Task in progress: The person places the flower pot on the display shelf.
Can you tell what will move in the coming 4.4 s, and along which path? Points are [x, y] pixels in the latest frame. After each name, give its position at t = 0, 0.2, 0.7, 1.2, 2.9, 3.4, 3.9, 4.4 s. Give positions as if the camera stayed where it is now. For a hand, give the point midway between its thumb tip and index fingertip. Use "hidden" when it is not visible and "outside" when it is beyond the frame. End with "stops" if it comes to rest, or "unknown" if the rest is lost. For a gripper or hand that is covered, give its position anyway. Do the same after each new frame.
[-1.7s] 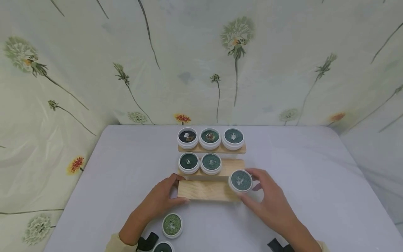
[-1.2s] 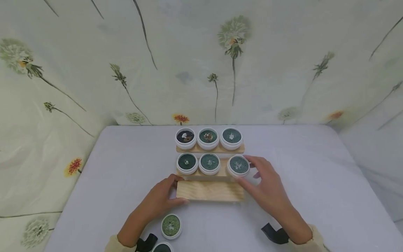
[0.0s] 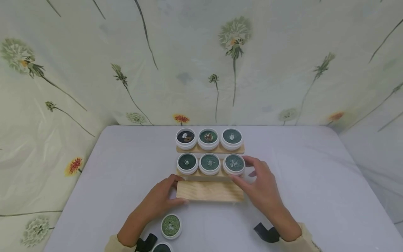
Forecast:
white pot with teal and orange filling: hidden hidden hidden hidden hidden [193, 244] [198, 204] [193, 194]

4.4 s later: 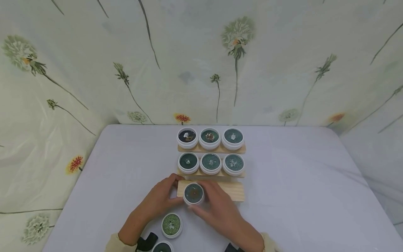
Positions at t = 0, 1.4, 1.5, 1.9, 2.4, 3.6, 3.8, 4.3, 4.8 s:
white pot with teal and orange filling: [194, 194] [188, 187] stops
white pot with light green filling: [171, 225] [171, 225] [171, 225] [171, 225] [171, 225] [174, 227] [180, 229] [196, 230] [206, 216]
right hand: [200, 192] [198, 187] [198, 186] [199, 187] [201, 203] [183, 224] [189, 225] [204, 226] [214, 213]

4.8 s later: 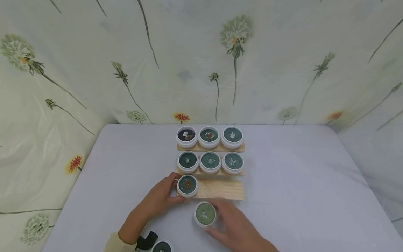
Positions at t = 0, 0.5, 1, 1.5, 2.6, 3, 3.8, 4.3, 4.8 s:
white pot with light green filling: [205, 214] [210, 194] [210, 188] stops
white pot with dark green filling: [162, 248] [162, 248] [162, 248] [162, 248] [162, 248] [159, 249] [198, 234] [223, 225] [235, 193]
right hand: [213, 212] [218, 193] [218, 188] [218, 186] [178, 241] [167, 248] outside [225, 222] [241, 192]

